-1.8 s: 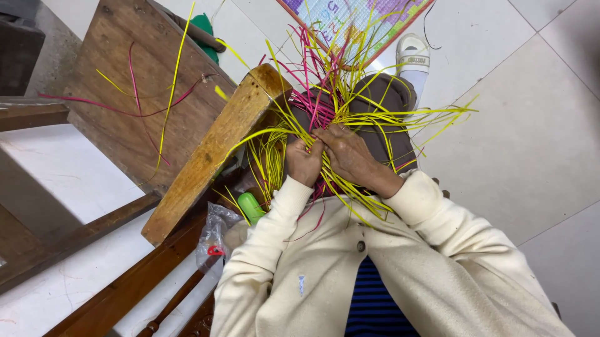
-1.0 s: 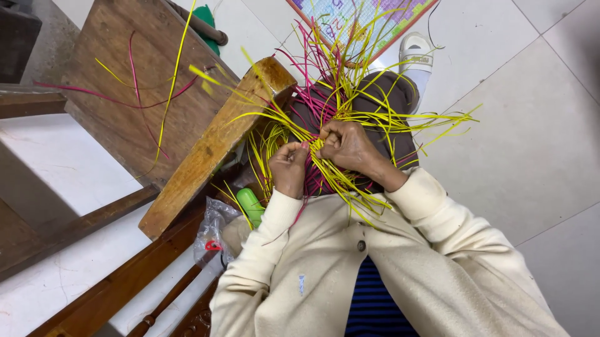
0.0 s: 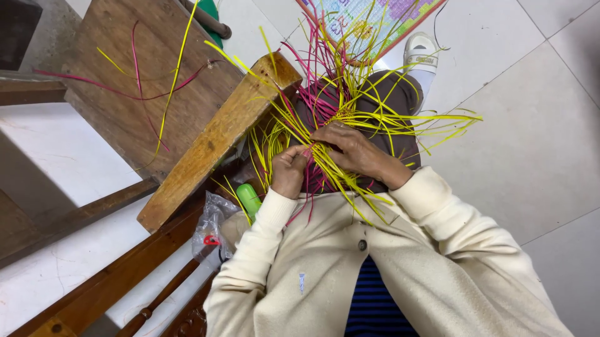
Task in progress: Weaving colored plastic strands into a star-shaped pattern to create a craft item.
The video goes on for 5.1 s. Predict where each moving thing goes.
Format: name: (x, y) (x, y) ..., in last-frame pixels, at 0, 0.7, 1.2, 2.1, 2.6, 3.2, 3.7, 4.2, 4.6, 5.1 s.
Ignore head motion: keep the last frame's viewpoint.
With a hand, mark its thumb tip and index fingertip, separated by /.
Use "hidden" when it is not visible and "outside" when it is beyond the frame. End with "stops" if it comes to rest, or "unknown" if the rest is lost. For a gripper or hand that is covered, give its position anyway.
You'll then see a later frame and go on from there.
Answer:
left hand: (309, 151)/(313, 150) (312, 150)/(317, 150) (310, 149)/(315, 154) (312, 141)/(315, 142) (316, 143)/(321, 140) (325, 141)/(329, 144) (320, 144)/(325, 142) (318, 144)/(321, 147) (324, 142)/(327, 142) (327, 144)/(328, 139)
right hand: (328, 151)/(310, 137) (323, 147)/(314, 146) (318, 152)/(319, 154) (319, 154)/(311, 147) (321, 136)/(319, 131) (330, 148)/(325, 144) (329, 140)/(325, 139) (332, 146)/(326, 151) (330, 146)/(329, 139) (340, 152)/(333, 148)

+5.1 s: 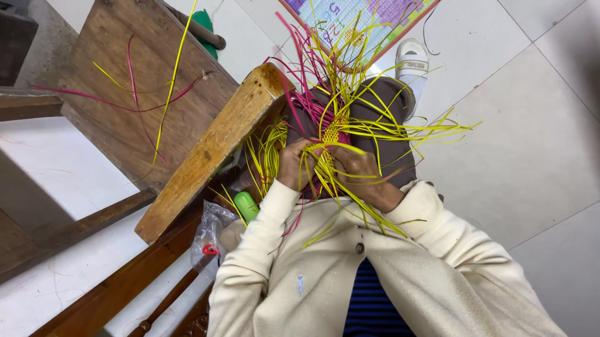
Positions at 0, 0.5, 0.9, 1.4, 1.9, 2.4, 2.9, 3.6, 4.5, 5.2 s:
left hand: (321, 149)/(322, 144) (316, 148)/(317, 154) (317, 146)/(321, 144) (314, 146)/(318, 145) (298, 130)/(300, 128) (313, 138)/(314, 139) (313, 138)/(316, 144) (312, 140)/(311, 152) (314, 140)/(313, 154) (318, 141)/(303, 159)
right hand: (333, 157)/(327, 152) (329, 149)/(326, 148) (327, 151)/(325, 151) (318, 166)/(327, 163) (318, 175)/(324, 170) (322, 155)/(326, 164) (326, 147)/(325, 151) (331, 167)/(325, 168) (321, 149)/(321, 154) (473, 159)/(471, 160)

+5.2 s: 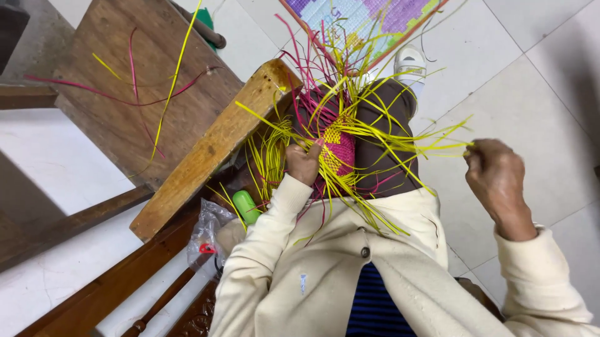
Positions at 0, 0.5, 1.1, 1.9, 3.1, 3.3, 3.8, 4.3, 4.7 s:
left hand: (321, 140)/(306, 157) (323, 148)/(320, 148) (321, 143)/(321, 150) (314, 140)/(318, 141) (309, 138)/(310, 143) (308, 137)/(311, 141) (308, 136)/(311, 140) (314, 146)/(317, 147) (311, 145)/(312, 144)
right hand: (473, 159)/(472, 159) (312, 141)/(317, 143) (325, 147)/(333, 143) (321, 151)/(320, 147) (320, 163)/(329, 159) (321, 194)/(331, 183) (325, 190)/(331, 184) (324, 185)/(337, 184) (343, 143)/(339, 135)

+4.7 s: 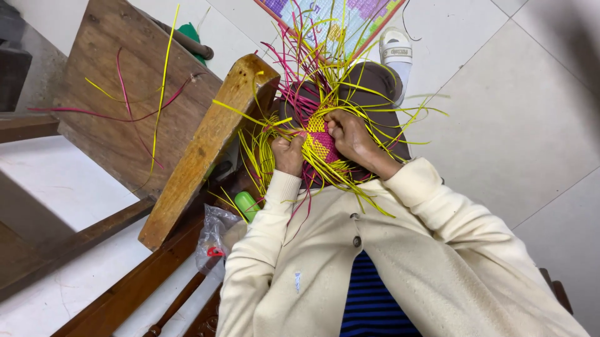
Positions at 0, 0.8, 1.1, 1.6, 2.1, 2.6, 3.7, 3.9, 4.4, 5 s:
left hand: (302, 135)/(303, 134) (303, 135)/(304, 134) (299, 136)/(303, 136) (301, 131)/(302, 130) (301, 132)/(303, 130) (304, 129)/(307, 128) (312, 130)/(315, 128) (311, 131)/(314, 128) (314, 132)/(315, 129) (310, 133)/(310, 131)
right hand: (330, 128)/(325, 121) (320, 129)/(321, 124) (322, 130)/(322, 126) (310, 130)/(306, 129) (308, 148)/(311, 149) (327, 144)/(323, 150) (319, 139)/(319, 143) (319, 142)/(320, 140) (318, 126)/(318, 126) (325, 96)/(315, 101)

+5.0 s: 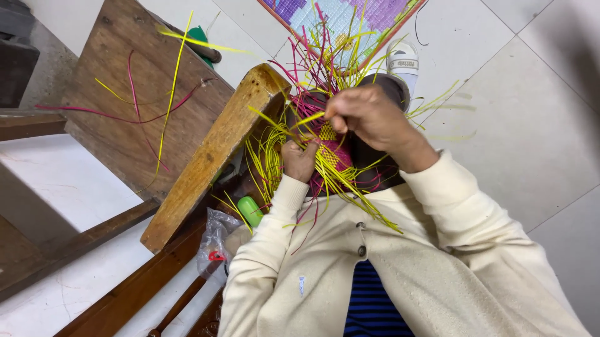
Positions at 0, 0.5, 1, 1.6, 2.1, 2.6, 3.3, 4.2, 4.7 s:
left hand: (316, 142)/(317, 140) (316, 141)/(319, 137) (315, 140)/(318, 137) (317, 141)/(321, 140) (314, 138)/(318, 138) (308, 137)/(314, 143) (307, 133)/(306, 153) (305, 139)/(311, 151) (304, 141)/(310, 152)
right hand: (336, 109)/(326, 114) (322, 126)/(318, 127) (320, 125)/(318, 132) (320, 136)/(314, 136) (328, 146)/(327, 147) (335, 139)/(333, 145) (317, 180)/(305, 180) (339, 113)/(337, 112) (340, 137)/(335, 130)

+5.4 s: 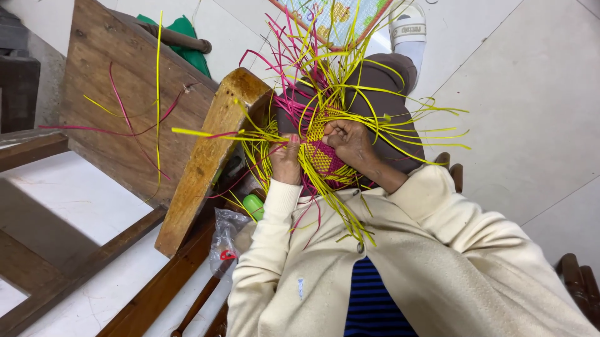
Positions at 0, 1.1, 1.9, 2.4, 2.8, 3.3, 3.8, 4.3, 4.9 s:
yellow and pink woven plastic strand piece: (321, 148) (322, 146) (322, 146) (321, 147) (318, 150) (310, 146) (310, 144) stops
left hand: (292, 135)/(298, 141) (316, 140)/(319, 137) (317, 143)/(317, 138) (308, 141)/(312, 148) (293, 145)/(302, 150) (288, 146)/(283, 147) (292, 140)/(292, 141) (282, 168)/(290, 167) (298, 148)/(300, 149)
right hand: (324, 138)/(322, 133) (330, 144)/(323, 137) (328, 147)/(322, 140) (311, 148)/(305, 137) (310, 137)/(310, 132) (311, 145)/(310, 142) (304, 155)/(300, 143) (292, 165)/(287, 143) (298, 162)/(291, 135)

